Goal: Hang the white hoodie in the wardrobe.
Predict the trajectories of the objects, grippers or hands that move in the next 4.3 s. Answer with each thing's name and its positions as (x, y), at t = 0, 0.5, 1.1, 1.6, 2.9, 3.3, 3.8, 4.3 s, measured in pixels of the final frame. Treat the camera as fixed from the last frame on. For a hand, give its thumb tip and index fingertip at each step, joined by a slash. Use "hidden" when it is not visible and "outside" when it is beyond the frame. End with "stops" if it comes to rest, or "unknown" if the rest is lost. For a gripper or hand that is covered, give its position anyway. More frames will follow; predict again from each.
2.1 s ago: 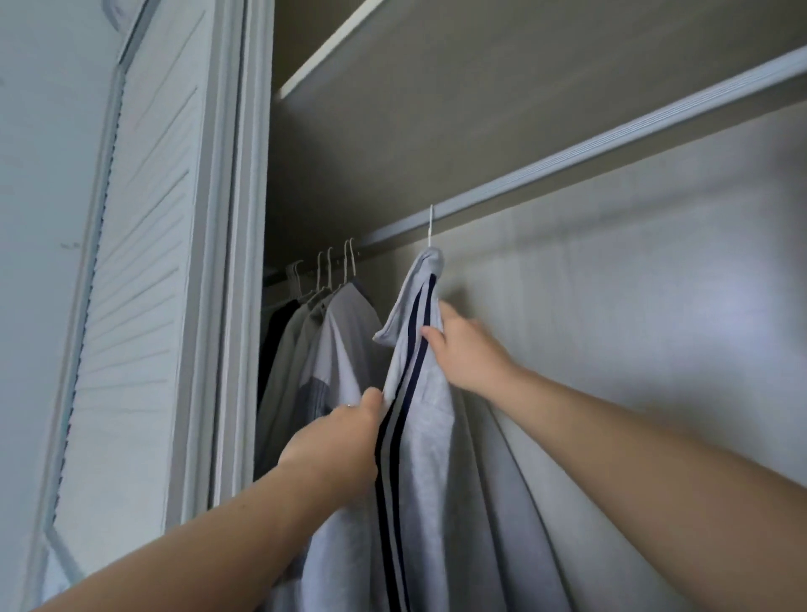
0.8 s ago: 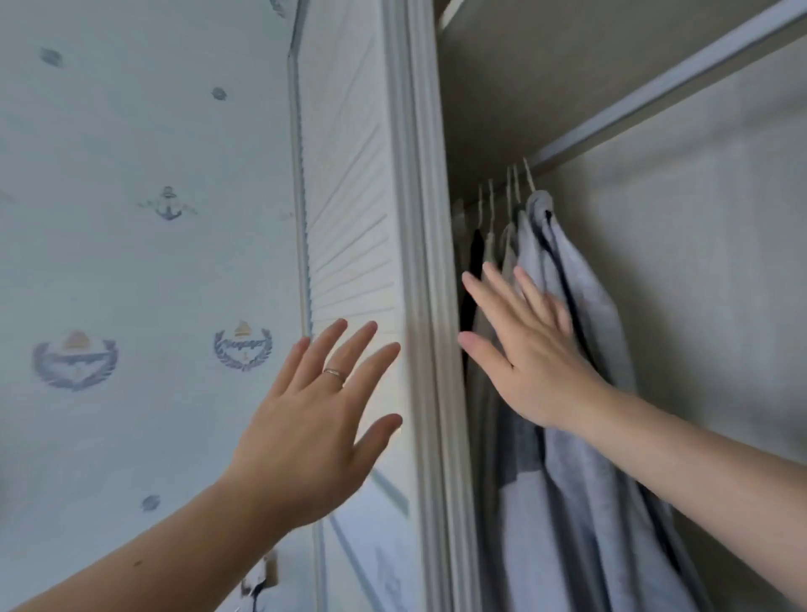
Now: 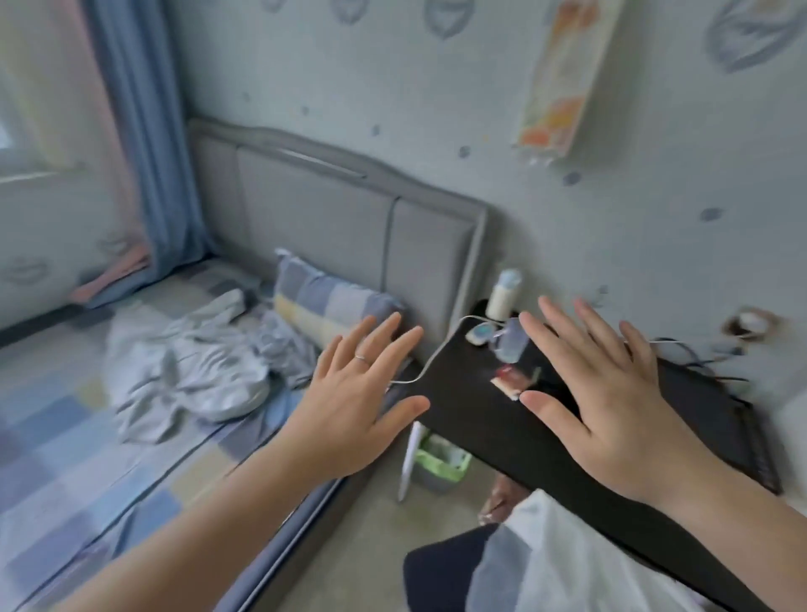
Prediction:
white hoodie with blue letters: (208, 366) (208, 366) (208, 366) (208, 366) (248, 323) (243, 304) (229, 305) (233, 319)
left hand: (424, 395)/(417, 323) (267, 368)/(254, 346) (217, 386)/(204, 385) (205, 437)/(193, 421) (251, 315)/(241, 318) (224, 286)/(233, 273) (204, 214)/(211, 218) (189, 255)/(179, 266)
right hand: (527, 390)/(522, 320) (329, 331)/(320, 305) (260, 352)/(254, 341) (223, 418)/(224, 394) (240, 283)/(235, 289) (231, 228)/(224, 235) (250, 327)/(245, 306) (238, 278)/(243, 284)

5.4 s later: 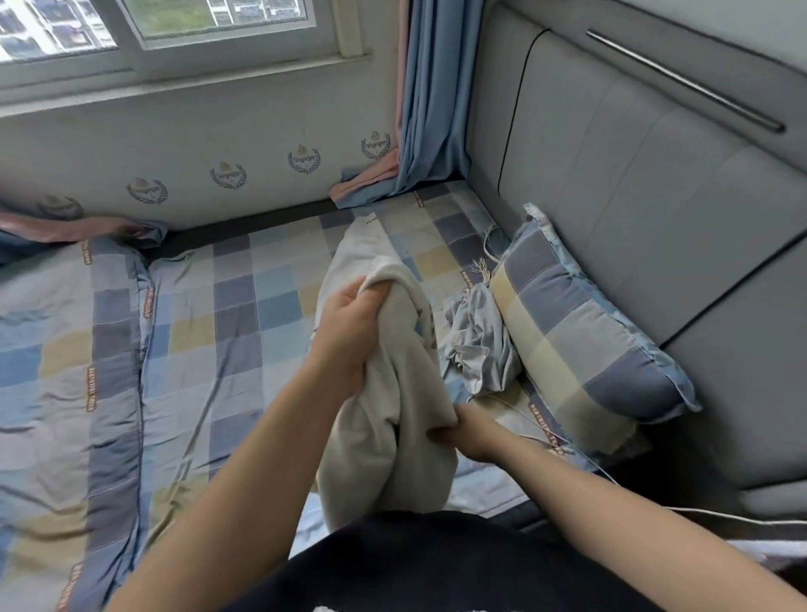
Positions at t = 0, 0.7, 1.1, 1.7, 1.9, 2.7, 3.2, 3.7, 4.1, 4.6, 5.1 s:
white hoodie with blue letters: (391, 404) (418, 388) (428, 386) (460, 381) (438, 389) (443, 369) (493, 349) (422, 405) (430, 395) (466, 365) (414, 411)
left hand: (383, 278)/(402, 287) (379, 301)/(392, 306) (371, 283)/(381, 284) (424, 382)/(429, 367) (374, 333)/(386, 343) (392, 292)/(390, 287) (436, 367)/(439, 369) (399, 305)/(408, 313) (374, 326)/(370, 345) (438, 338)/(437, 342) (379, 302)/(385, 311)
right hand: (425, 440)/(428, 424) (411, 380)/(458, 328) (495, 350)/(481, 357) (482, 266)/(458, 273) (505, 273)/(513, 268) (467, 316)/(456, 310) (518, 195)/(501, 207) (406, 428)/(457, 352) (510, 338)/(479, 321) (460, 225)/(447, 210) (441, 448)/(456, 411)

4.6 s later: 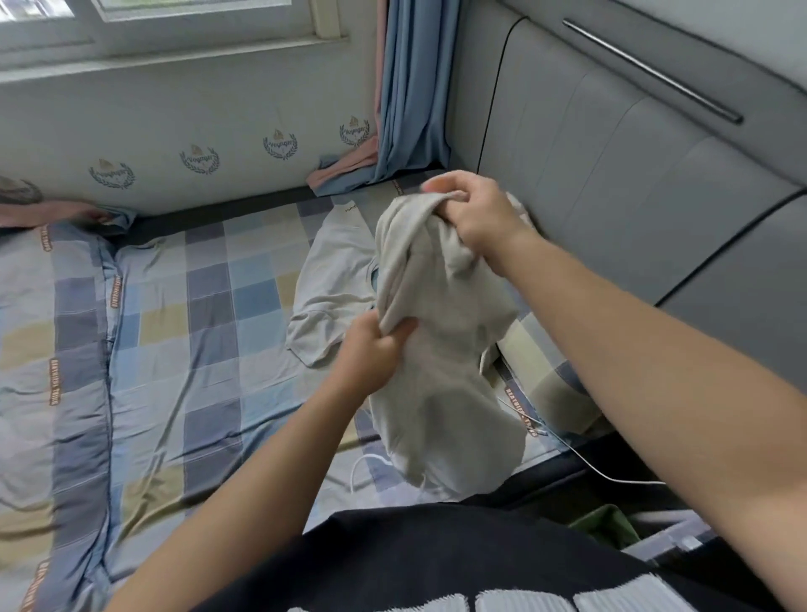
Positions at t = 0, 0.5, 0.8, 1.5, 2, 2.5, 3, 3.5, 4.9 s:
white hoodie with blue letters: (441, 347) (391, 393) (365, 391) (423, 369) (380, 421) (377, 421) (385, 406) (401, 413) (328, 519)
left hand: (413, 319)/(412, 323) (354, 283)/(361, 292) (306, 287)/(316, 302) (416, 357)/(380, 316) (315, 334)/(342, 335) (339, 338)/(367, 348) (325, 415)/(284, 407) (344, 400)/(362, 409) (247, 505)/(258, 501)
right hand: (435, 206)/(422, 191) (417, 426)/(432, 392) (411, 424)/(411, 412) (361, 276)/(354, 272) (434, 337)/(446, 351) (407, 375)/(417, 410) (443, 385)/(432, 374) (446, 402)/(421, 396) (367, 587)/(377, 582)

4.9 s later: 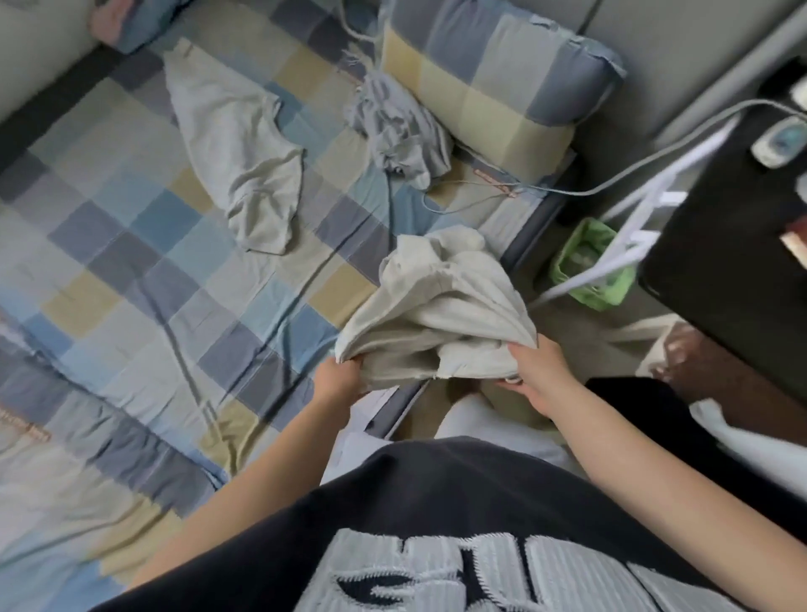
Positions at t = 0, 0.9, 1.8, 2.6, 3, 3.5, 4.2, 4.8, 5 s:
white hoodie with blue letters: (435, 322) outside hidden hidden hidden hidden hidden hidden hidden
left hand: (357, 359)/(360, 354) outside unknown
right hand: (504, 337)/(505, 332) outside unknown

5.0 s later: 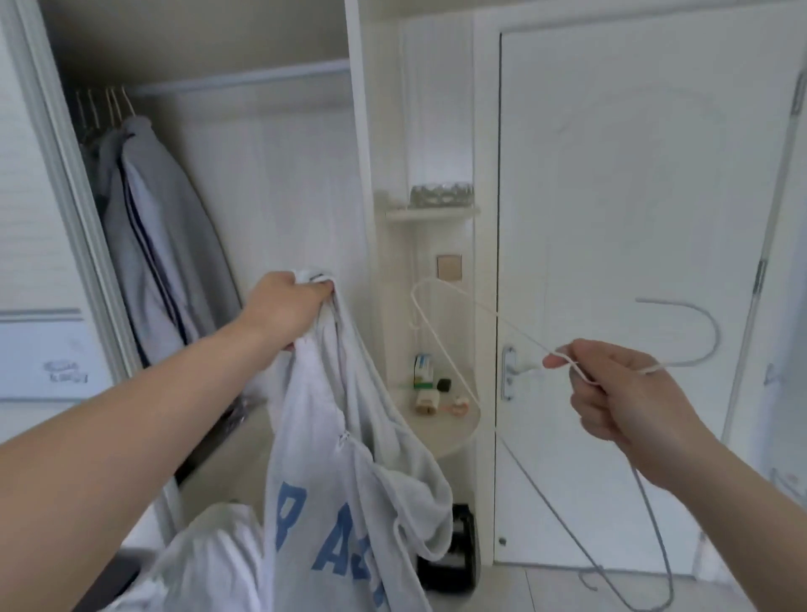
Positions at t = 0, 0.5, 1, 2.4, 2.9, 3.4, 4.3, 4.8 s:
white hoodie with blue letters: (347, 473) outside outside outside outside outside outside outside
white wire hanger: (549, 410) outside outside outside outside outside outside outside
left hand: (327, 279)/(320, 301) (484, 509)/(487, 532) outside outside outside outside outside outside
right hand: (576, 343)/(550, 369) outside outside outside outside outside outside outside

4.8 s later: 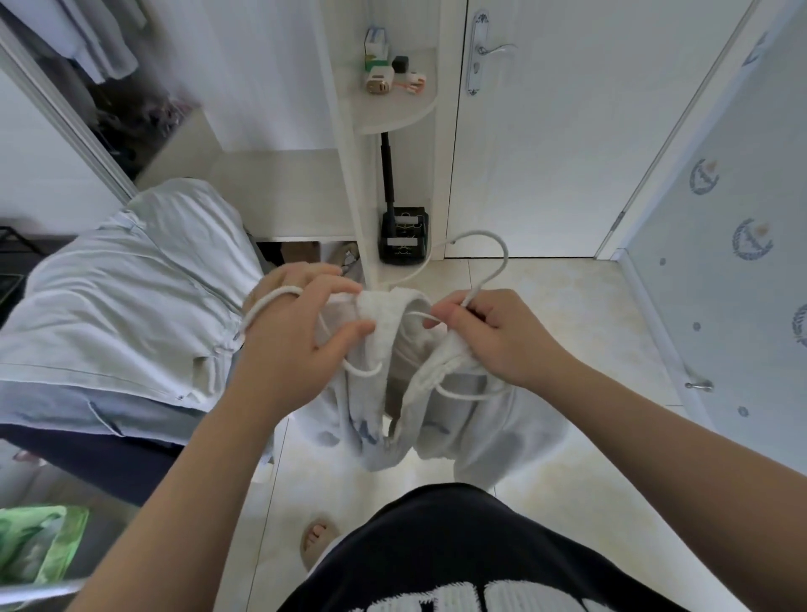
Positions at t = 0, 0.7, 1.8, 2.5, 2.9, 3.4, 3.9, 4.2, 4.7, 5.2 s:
white hoodie with blue letters: (410, 397) (392, 376) (388, 357) (399, 375) (390, 357) (387, 360) (383, 375) (370, 352) (364, 338) (363, 316)
white wire hanger: (435, 322) (410, 327) (388, 253) (401, 270) (413, 249) (412, 267) (398, 252) (348, 204) (362, 210) (344, 144)
left hand: (364, 319)/(357, 297) (315, 226)/(325, 243) (332, 254)/(345, 257) (346, 260)/(349, 277) (322, 209)/(329, 220) (291, 252)/(302, 243) (354, 278)/(336, 275) (283, 220)/(283, 245) (303, 216)/(292, 242) (271, 152)/(281, 182)
right hand: (434, 302)/(426, 328) (421, 309)/(428, 341) (470, 205)/(466, 235) (400, 255)/(433, 278) (413, 237)/(440, 260) (422, 258)/(452, 279) (395, 237)/(424, 266) (451, 235)/(445, 185) (481, 146)/(471, 165) (402, 132)/(378, 139)

